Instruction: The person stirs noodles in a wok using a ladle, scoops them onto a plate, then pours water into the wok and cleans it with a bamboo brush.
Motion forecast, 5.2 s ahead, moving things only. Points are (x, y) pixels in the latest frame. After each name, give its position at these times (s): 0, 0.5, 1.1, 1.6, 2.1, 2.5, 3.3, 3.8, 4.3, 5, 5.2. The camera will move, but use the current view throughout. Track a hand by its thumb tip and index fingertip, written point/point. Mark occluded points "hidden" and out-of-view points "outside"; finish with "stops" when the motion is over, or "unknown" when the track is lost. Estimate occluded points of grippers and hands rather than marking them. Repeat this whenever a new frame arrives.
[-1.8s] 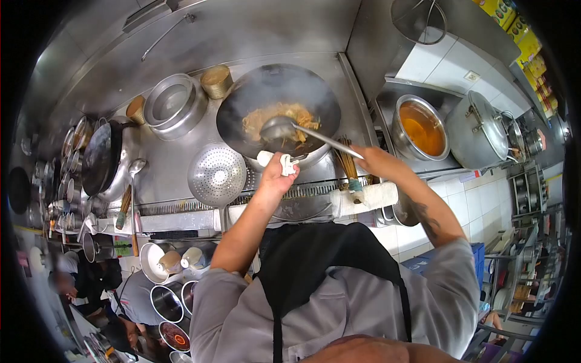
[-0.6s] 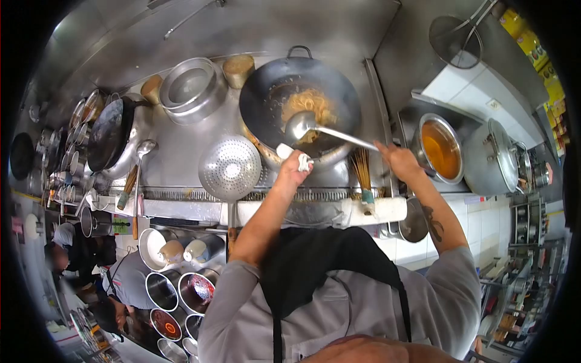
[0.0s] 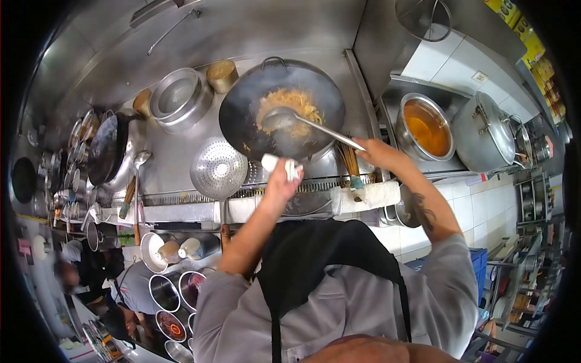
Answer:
black wok: (282, 112) (280, 116) (279, 106) (277, 102) (273, 101) (274, 101) (282, 114) (280, 105) (278, 102) (275, 101) (277, 108)
long metal ladle with wooden handle: (318, 127) (324, 148) (330, 133) (314, 117) (301, 110) (290, 117) (324, 133) (333, 129) (316, 117) (294, 122) (312, 120)
white folded cloth: (282, 166) (282, 169) (276, 153) (280, 150) (279, 149) (278, 149) (283, 163) (278, 152) (282, 150) (282, 150) (282, 159)
stir-fried noodles: (289, 109) (285, 115) (277, 109) (272, 106) (263, 108) (271, 113) (286, 108) (276, 107) (274, 105) (272, 108) (281, 117)
left hand: (288, 161)/(291, 163) (287, 157)/(290, 158) (281, 146)/(282, 148) (286, 142)/(285, 143) (286, 142)/(284, 144) (286, 141)/(285, 143) (289, 157)/(293, 158) (285, 144)/(284, 146) (288, 143)/(287, 144) (288, 140)/(288, 142) (287, 147)/(290, 149)
right hand: (360, 155)/(355, 141) (380, 172)/(369, 156) (385, 156)/(378, 139) (327, 139)/(327, 132) (319, 132)/(317, 131) (302, 127)/(302, 113) (370, 160)/(365, 144) (387, 152)/(379, 136) (328, 142)/(330, 133) (342, 143)/(333, 126) (373, 146)/(361, 127)

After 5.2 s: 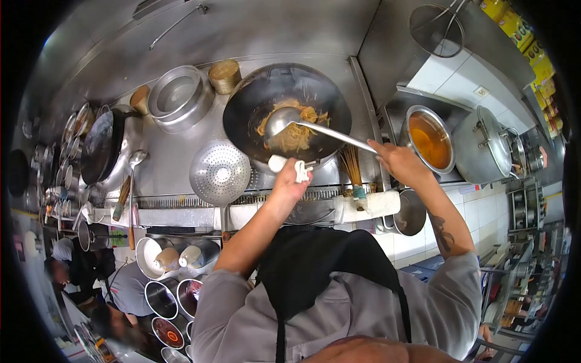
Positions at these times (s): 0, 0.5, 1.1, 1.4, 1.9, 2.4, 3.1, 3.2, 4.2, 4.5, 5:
black wok: (287, 115) (293, 121) (289, 110) (288, 109) (288, 108) (289, 109) (291, 107) (291, 108) (285, 106) (288, 111) (298, 120)
long metal ladle with wooden handle: (325, 131) (336, 135) (349, 134) (350, 132) (348, 127) (350, 132) (352, 112) (347, 106) (298, 114) (321, 131) (338, 139)
white folded cloth: (290, 168) (293, 182) (285, 158) (285, 158) (285, 158) (285, 158) (285, 157) (285, 158) (287, 158) (289, 161) (296, 170)
stir-fried noodles: (293, 125) (297, 113) (291, 108) (288, 108) (288, 109) (287, 109) (295, 108) (293, 108) (281, 112) (295, 116) (303, 120)
left hand: (296, 156)/(299, 158) (296, 172)/(301, 175) (292, 151)/(291, 152) (293, 152)/(292, 152) (292, 151)/(292, 152) (292, 151)/(292, 152) (291, 150)/(291, 151) (290, 149)/(290, 151) (294, 148)/(294, 150) (295, 154)/(296, 155) (299, 162)/(303, 165)
right hand: (384, 161)/(373, 141) (373, 165)/(368, 149) (380, 173)/(380, 157) (378, 173)/(379, 158) (373, 173)/(374, 158) (374, 171)/(376, 159) (364, 144)/(366, 135) (355, 134)/(358, 126) (309, 136)/(310, 133) (369, 157)/(363, 143) (377, 165)/(371, 151)

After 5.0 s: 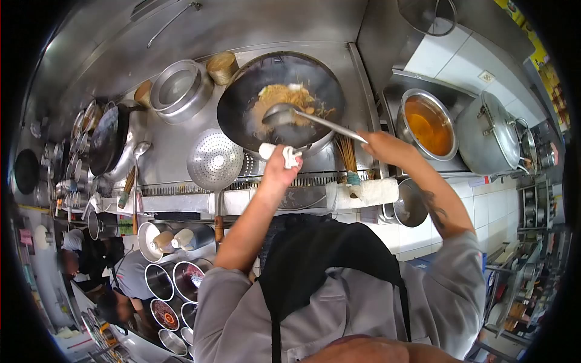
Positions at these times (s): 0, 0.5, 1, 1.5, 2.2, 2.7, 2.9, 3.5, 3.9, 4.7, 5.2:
black wok: (281, 104) (273, 94) (271, 92) (279, 104) (278, 106) (275, 113) (273, 98) (272, 96) (274, 112) (275, 109) (273, 97)
long metal ladle with wooden handle: (321, 122) (338, 105) (284, 106) (315, 133) (319, 132) (331, 106) (336, 90) (301, 116) (308, 141) (327, 135) (339, 98)
white folded cloth: (281, 154) (278, 143) (279, 143) (281, 149) (281, 155) (278, 178) (272, 143) (274, 143) (276, 158) (272, 154) (270, 144)
stir-fried noodles: (285, 104) (267, 97) (273, 97) (291, 106) (277, 106) (262, 99) (266, 103) (276, 100) (275, 105) (270, 111) (265, 101)
left hand: (284, 146)/(287, 148) (283, 136)/(282, 137) (286, 135)/(286, 136) (281, 138)/(287, 139) (282, 148)/(286, 150) (281, 169)/(284, 171) (278, 136)/(277, 137) (281, 137)/(281, 137) (280, 147)/(284, 148) (276, 145)/(279, 145) (277, 138)/(277, 138)
right hand: (363, 148)/(358, 134) (381, 132)/(378, 119) (312, 134)/(312, 119) (375, 161)/(365, 143) (369, 161)/(361, 144) (377, 149)/(376, 131) (366, 126)/(367, 111) (346, 142)/(339, 125) (371, 171)/(360, 151) (379, 164)/(371, 147) (371, 133)/(372, 119)

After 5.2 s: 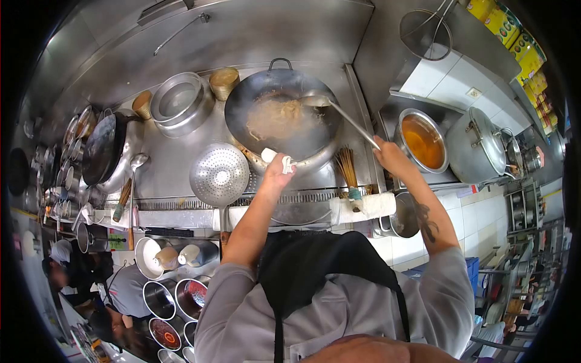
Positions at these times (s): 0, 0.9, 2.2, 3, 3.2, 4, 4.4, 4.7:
black wok: (282, 115) (285, 120) (287, 124) (287, 129) (288, 140) (288, 125) (289, 132) (287, 124)
long metal ladle with wooden handle: (348, 118) (313, 147) (329, 152) (341, 151) (345, 134) (327, 145) (310, 141) (322, 157)
white folded cloth: (279, 161) (285, 165) (280, 172) (278, 172) (281, 212) (278, 179) (283, 197) (280, 172)
stir-fried noodles: (278, 118) (293, 132) (291, 129) (284, 132) (284, 114) (282, 120) (285, 109) (288, 130)
left hand: (285, 155)/(285, 155) (288, 156)/(291, 156) (284, 163)/(287, 166) (283, 164)/(286, 165) (289, 199)/(291, 202) (280, 171)/(282, 175) (289, 193)/(291, 198) (285, 163)/(286, 165)
right hand: (377, 150)/(376, 138) (369, 177)/(361, 160) (379, 185)/(374, 167) (388, 180)/(382, 167) (383, 171)/(381, 155) (371, 176)/(364, 161) (349, 173)/(343, 156) (375, 187)/(367, 169)

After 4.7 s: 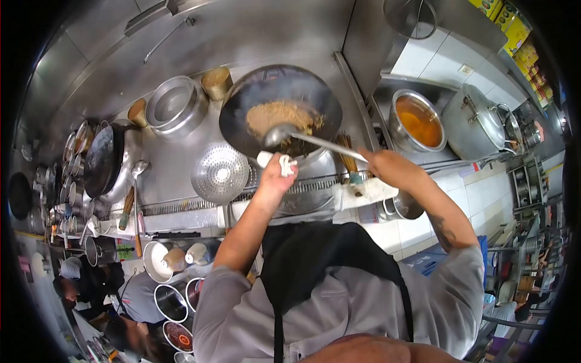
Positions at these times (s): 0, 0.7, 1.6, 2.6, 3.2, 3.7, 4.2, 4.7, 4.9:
black wok: (281, 114) (281, 119) (277, 99) (277, 132) (369, 132) (390, 163) (417, 245) (399, 330) (394, 341)
long metal ladle with wooden handle: (318, 142) (327, 148) (355, 103) (313, 169) (399, 204) (363, 240) (354, 294) outside outside
white folded cloth: (278, 162) (276, 170) (269, 181) (263, 196) (309, 199) (291, 163) (349, 187) (355, 270) (350, 283)
stir-fried noodles: (281, 119) (279, 122) (274, 88) (274, 134) (379, 143) (397, 166) (421, 242) (405, 355) outside
left hand: (282, 153)/(284, 155) (281, 158)/(283, 160) (280, 177)/(279, 175) (273, 194)/(274, 194) (319, 200)/(321, 200) (335, 203)/(336, 208) (351, 195)/(346, 201) (353, 279)/(350, 282) (348, 292)/(346, 295)
right hand: (373, 167)/(364, 150) (377, 171)/(371, 155) (364, 145)/(370, 132) (322, 181)/(318, 181) (399, 221)/(390, 210) (387, 286)/(388, 279) (345, 294)/(352, 286) outside outside

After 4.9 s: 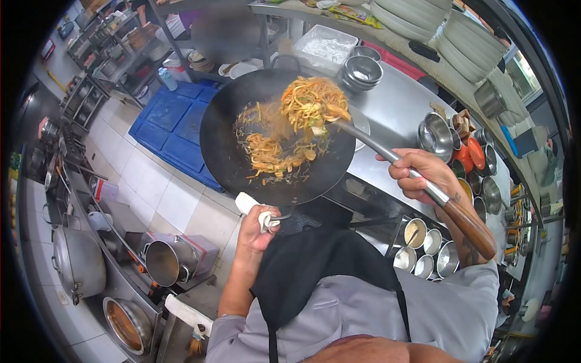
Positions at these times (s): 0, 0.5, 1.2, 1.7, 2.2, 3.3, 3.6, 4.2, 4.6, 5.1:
black wok: (278, 137) (275, 119) (257, 109) (265, 108) (268, 108) (276, 107) (277, 106) (272, 102) (274, 101) (274, 98)
long metal ladle with wooden handle: (381, 151) (389, 144) (387, 147) (378, 153) (381, 142) (351, 106) (310, 113) (320, 108) (335, 109) (348, 108)
white folded cloth: (257, 211) (253, 191) (237, 179) (243, 176) (245, 175) (256, 171) (259, 170) (257, 165) (257, 162) (258, 160)
stir-fried noodles: (292, 127) (292, 120) (262, 118) (266, 116) (269, 115) (279, 118) (278, 118) (284, 115) (301, 123) (318, 119)
left hand: (264, 207)/(268, 206) (263, 187)/(265, 185) (247, 175)/(248, 176) (252, 172)/(253, 172) (253, 169)/(255, 168) (264, 166)/(264, 167) (268, 166)/(268, 167) (267, 159)/(268, 160) (267, 155)/(268, 156) (268, 152)/(269, 154)
right hand: (398, 163)/(382, 160) (406, 154)/(393, 150) (389, 157)/(389, 157) (381, 167)/(382, 158) (393, 168)/(391, 147) (367, 132)/(366, 117) (314, 133)/(313, 120) (331, 133)/(331, 116) (374, 138)/(366, 121) (384, 137)/(377, 120)

